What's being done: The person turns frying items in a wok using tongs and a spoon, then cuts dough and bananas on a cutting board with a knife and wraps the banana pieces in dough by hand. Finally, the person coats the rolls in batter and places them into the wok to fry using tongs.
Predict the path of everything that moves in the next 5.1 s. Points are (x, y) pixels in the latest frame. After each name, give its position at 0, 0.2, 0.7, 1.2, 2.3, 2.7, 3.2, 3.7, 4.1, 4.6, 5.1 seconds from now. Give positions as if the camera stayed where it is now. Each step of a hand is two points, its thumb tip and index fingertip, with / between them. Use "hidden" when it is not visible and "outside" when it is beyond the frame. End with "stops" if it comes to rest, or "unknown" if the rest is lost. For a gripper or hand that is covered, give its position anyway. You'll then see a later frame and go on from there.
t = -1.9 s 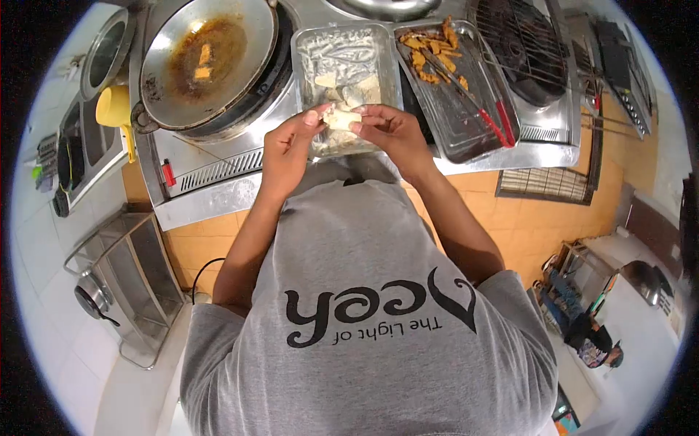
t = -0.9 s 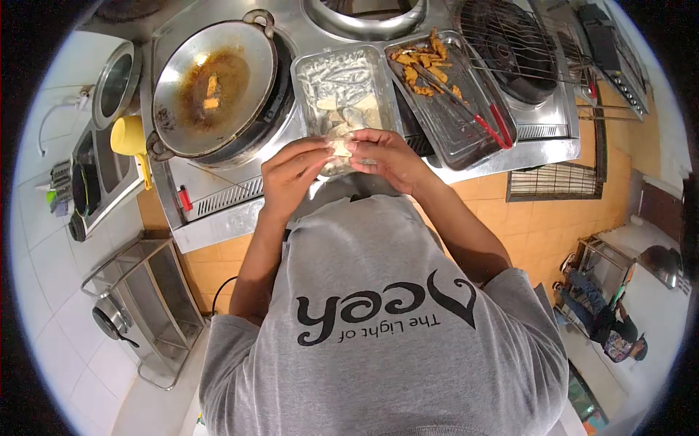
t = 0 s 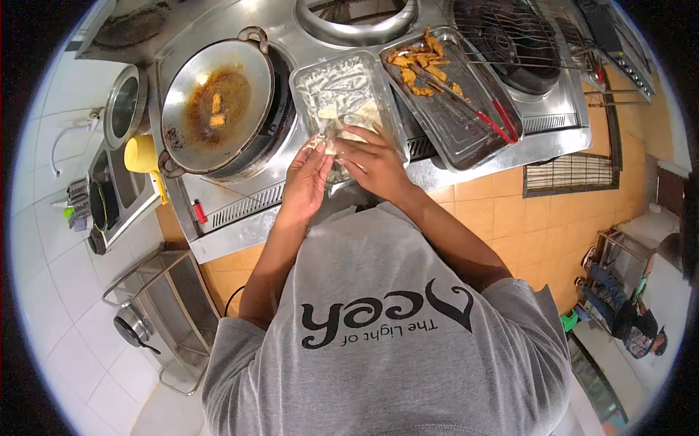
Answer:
pale battered dough roll: (329, 146) (329, 151) (334, 141) (340, 157) (344, 155) (332, 151) (331, 142) (332, 132) (337, 126) (337, 134) (340, 139)
left hand: (317, 150)/(316, 138) (320, 149)/(318, 138) (323, 133)/(326, 131) (329, 152)/(331, 150) (343, 167)/(340, 156) (318, 146)/(319, 140) (320, 142)/(317, 120) (310, 142)/(305, 128) (291, 148)/(295, 129) (306, 161)/(291, 128) (294, 153)/(285, 126)
right hand: (345, 163)/(338, 147) (355, 151)/(354, 131) (341, 141)/(340, 136) (346, 155)/(347, 148) (354, 160)/(355, 141) (350, 151)/(342, 140) (345, 142)/(340, 133) (340, 140)/(334, 128) (337, 135)/(345, 122) (328, 146)/(335, 132) (331, 148)/(337, 134)

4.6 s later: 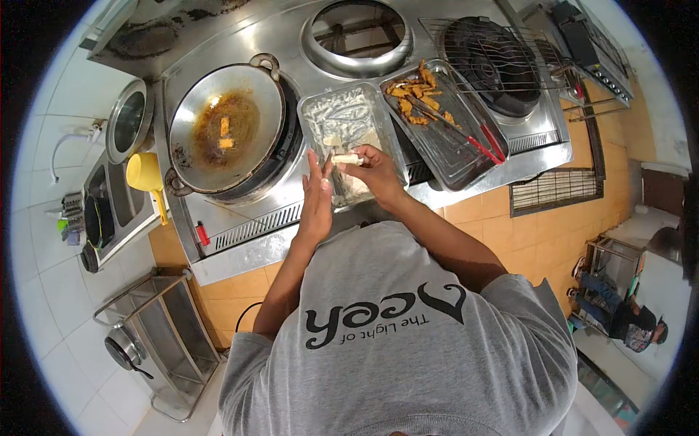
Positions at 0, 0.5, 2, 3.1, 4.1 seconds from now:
pale battered dough roll: (346, 159) (348, 163) (256, 108) (234, 123) (234, 123)
left hand: (325, 181)/(309, 150) (312, 174)/(302, 149) (258, 215)/(248, 204) (255, 212)/(247, 202) (314, 180)/(340, 166)
right hand: (342, 169)/(347, 156) (343, 171)/(347, 159) (258, 103)/(251, 106) (272, 67)/(237, 57) (478, 139)/(481, 125)

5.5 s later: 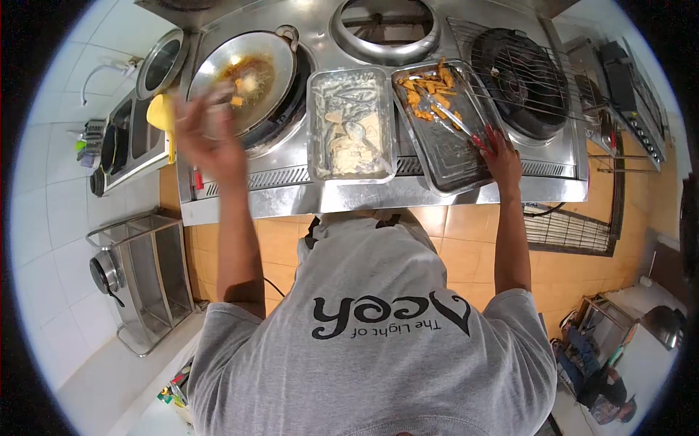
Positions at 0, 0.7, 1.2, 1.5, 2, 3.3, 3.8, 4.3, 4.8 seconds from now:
metal tongs with red handles: (461, 124) (477, 133) (230, 101) (226, 116) (221, 107) (254, 87) (253, 92) (252, 81) (236, 64)
golden fried roll: (239, 85) (239, 85) (239, 85) (239, 85) (239, 85) (255, 87) (252, 96) (260, 89) (251, 80)
short golden fried roll: (237, 101) (237, 101) (237, 101) (237, 101) (237, 101) (237, 101) (243, 98) (249, 94) (251, 83)
left hand: (245, 104)/(204, 86) (347, 145)/(342, 108) (321, 166)/(319, 143) (302, 175)/(301, 154) (294, 174)/(295, 160) (299, 169)/(302, 153) (292, 167)/(295, 153) stops
right hand: (483, 150)/(496, 130) (496, 181)/(502, 161) (268, 112)/(291, 94) (253, 123)/(281, 109) (246, 116)/(269, 100) (299, 87)/(297, 75) (296, 90)/(294, 78) (296, 76)/(291, 64) (287, 42)/(275, 33)

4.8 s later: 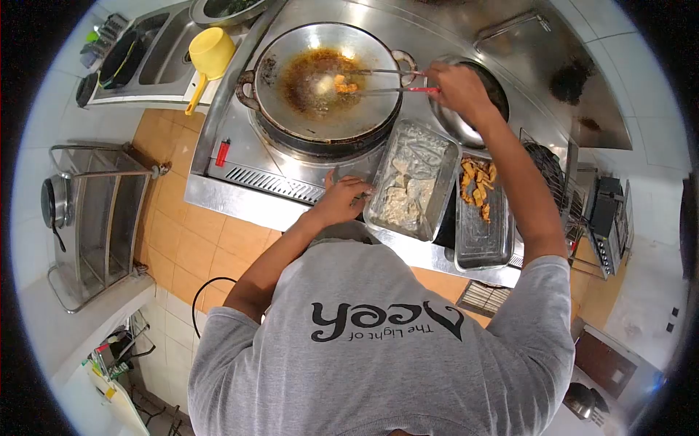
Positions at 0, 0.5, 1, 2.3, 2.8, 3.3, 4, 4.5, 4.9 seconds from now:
metal tongs with red handles: (390, 82) (365, 54) (374, 63) (355, 120) (353, 121) (348, 129) (356, 135) (366, 141) (365, 139)
golden fried roll: (340, 81) (338, 73) (347, 79) (296, 109) (306, 97) (299, 101) (309, 108) (319, 115) (318, 113)
short golden fried roll: (346, 88) (343, 75) (339, 79) (318, 128) (317, 125) (314, 131) (326, 140) (344, 150) (342, 148)
left hand: (363, 202)/(373, 192) (364, 202)/(376, 191) (367, 200)/(377, 191) (366, 209)/(376, 196) (366, 208)/(373, 196) (367, 209)/(375, 198) (366, 212)/(373, 202) (373, 221)/(380, 210) (375, 223)/(382, 212)
right hand: (433, 92)/(428, 75) (388, 32)/(385, 27) (410, 44)/(402, 38) (392, 140)/(392, 124) (386, 147)/(387, 147) (379, 160)/(383, 149) (384, 166)/(390, 153) (390, 171)/(397, 160) (391, 168)/(397, 157)

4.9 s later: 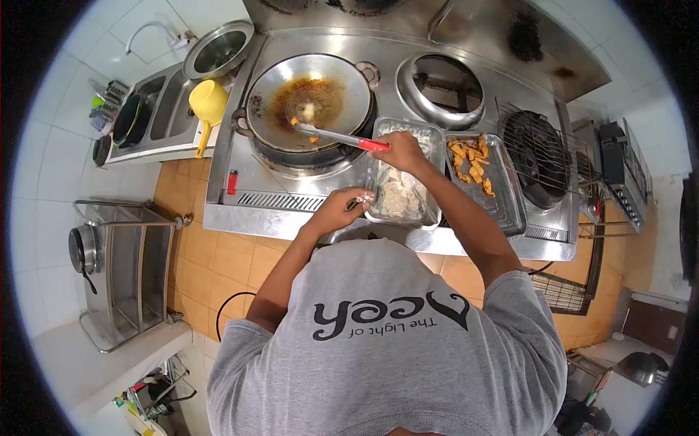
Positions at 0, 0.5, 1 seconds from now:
metal tongs with red handles: (343, 137) (342, 115) (353, 111)
golden fried roll: (295, 122) (292, 93) (306, 84)
short golden fried roll: (313, 138) (307, 114) (320, 99)
right hand: (371, 156)/(375, 147) (373, 141)/(377, 132) (379, 134)/(383, 125)

